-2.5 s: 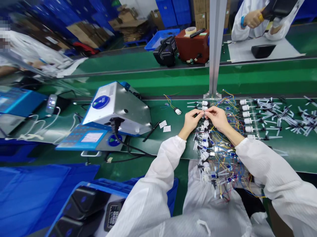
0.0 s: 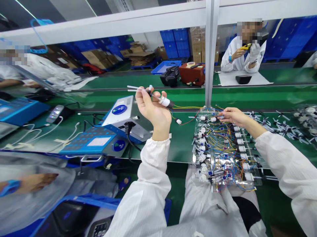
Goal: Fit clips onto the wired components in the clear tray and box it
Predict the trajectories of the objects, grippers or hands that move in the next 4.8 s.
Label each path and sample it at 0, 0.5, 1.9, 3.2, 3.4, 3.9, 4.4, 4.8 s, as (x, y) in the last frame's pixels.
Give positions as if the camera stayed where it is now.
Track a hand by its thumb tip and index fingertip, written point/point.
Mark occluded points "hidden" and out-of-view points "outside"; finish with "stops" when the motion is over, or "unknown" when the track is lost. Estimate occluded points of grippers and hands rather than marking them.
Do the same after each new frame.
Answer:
white mini pump with wires and tubes: (165, 102) (169, 105) (209, 111) (211, 113) (210, 113) (205, 113) (205, 112) (178, 102)
left hand: (141, 90)/(144, 88) (143, 91)/(147, 89) (218, 113)/(217, 114) (217, 113)/(217, 113) (216, 114)/(214, 114) (210, 114)/(210, 112) (211, 113)/(211, 110) (155, 90)/(168, 97)
right hand: (221, 113)/(224, 113) (221, 116)/(223, 113) (216, 112)/(217, 110) (216, 114)/(216, 109) (215, 115)/(214, 113) (217, 117)/(217, 117) (211, 112)/(212, 111) (241, 91)/(244, 92)

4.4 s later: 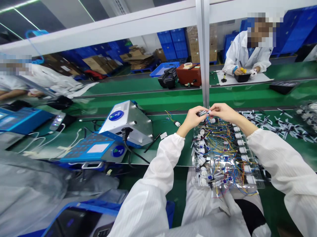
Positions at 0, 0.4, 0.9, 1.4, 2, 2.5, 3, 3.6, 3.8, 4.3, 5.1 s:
white mini pump with wires and tubes: (203, 114) (175, 105) (201, 114) (199, 112) (199, 114) (200, 114) (201, 114) (199, 116) (199, 116) (199, 116) hidden
white mini pump with wires and tubes: (202, 120) (202, 120) (202, 120) (202, 120) (202, 120) (202, 120) (202, 120) (201, 121) (200, 120) (185, 86) (197, 117)
left hand: (209, 114)/(209, 112) (150, 94)/(164, 100) (195, 109)/(195, 110) (198, 112)/(199, 111) (198, 113)/(198, 113) (199, 113)/(199, 113) (199, 114)/(199, 115) (194, 121)/(195, 119) (195, 117)/(195, 117) (157, 77)/(166, 71) (187, 112)/(187, 111)
right hand: (209, 114)/(210, 113) (240, 91)/(243, 91) (258, 92)/(261, 89) (199, 111)/(200, 109) (198, 112)/(199, 112) (199, 113)/(200, 113) (199, 113)/(200, 114) (207, 112)/(206, 113) (209, 110)/(207, 111) (203, 112)/(204, 112) (251, 91)/(255, 88)

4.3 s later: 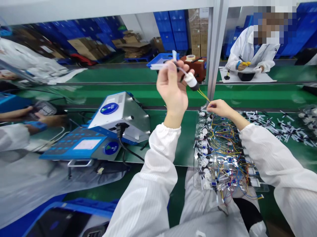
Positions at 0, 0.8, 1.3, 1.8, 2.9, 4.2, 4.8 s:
white mini pump with wires and tubes: (191, 81) (200, 116) (201, 117) (200, 118) (201, 119) hidden hidden
white mini pump with wires and tubes: (216, 119) (216, 119) hidden hidden hidden (215, 123) (215, 106)
left hand: (163, 67)/(173, 61) (190, 110)/(189, 108) (197, 114)/(197, 114) (199, 115)/(199, 116) (200, 116)/(198, 115) (216, 126)/(215, 125) (210, 101)/(209, 100)
right hand: (206, 110)/(208, 111) (261, 92)/(265, 89) (199, 113)/(199, 111) (199, 114)/(200, 114) (201, 116)/(203, 117) (211, 105)/(212, 104) (214, 115)/(214, 111)

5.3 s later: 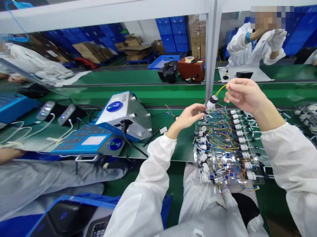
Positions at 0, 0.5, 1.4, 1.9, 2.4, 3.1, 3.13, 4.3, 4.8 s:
white mini pump with wires and tubes: (212, 102) (201, 117) (202, 122) (195, 116) (199, 116) (201, 118) (201, 118) (201, 122) (201, 122)
left hand: (204, 113)/(204, 108) (203, 115)/(202, 116) (198, 121)/(198, 121) (205, 119)/(202, 108) (195, 114)/(196, 114) (201, 119)/(199, 117) (202, 122)/(200, 120) (198, 126)/(196, 123) (192, 129)/(197, 129)
right hand: (228, 85)/(231, 89) (201, 114)/(200, 111) (201, 106)/(200, 101) (202, 80)/(200, 78) (216, 100)/(212, 96) (203, 114)/(202, 116) (204, 115)/(203, 117) (210, 118)/(209, 117) (219, 122)/(220, 125)

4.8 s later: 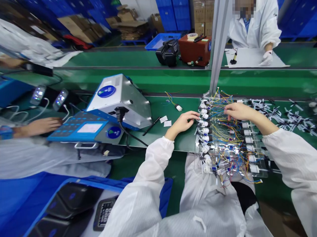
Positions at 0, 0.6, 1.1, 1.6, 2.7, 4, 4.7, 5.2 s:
white mini pump with wires and tubes: (254, 169) (254, 169) (254, 169) (277, 188) outside hidden outside outside
white mini pump with wires and tubes: hidden hidden hidden hidden (267, 168) (313, 182) outside outside
left hand: (195, 120)/(200, 119) (200, 128)/(201, 117) (234, 171)/(238, 179) (242, 183)/(244, 183) (263, 170)/(260, 165) (309, 159)/(302, 152) outside outside
right hand: (225, 113)/(226, 116) (274, 120)/(272, 114) (273, 175)/(272, 171) (308, 203)/(305, 202) outside unknown

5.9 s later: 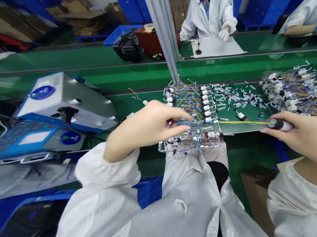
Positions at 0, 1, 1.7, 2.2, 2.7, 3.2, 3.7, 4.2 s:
white mini pump with wires and tubes: (280, 124) (211, 141) stops
left hand: (189, 128)/(194, 119) (148, 138)/(148, 138) (212, 144)/(216, 137) (211, 144)/(214, 139) (208, 144)/(212, 139) (207, 146)/(210, 143) (206, 149)/(210, 145) (207, 149)/(210, 147)
right hand: (262, 132)/(268, 122) (229, 140)/(232, 138) (216, 143)/(215, 142) (214, 143)/(218, 141) (213, 142)/(220, 141) (211, 144)/(214, 146) (211, 146)/(218, 150) (210, 147)/(217, 152)

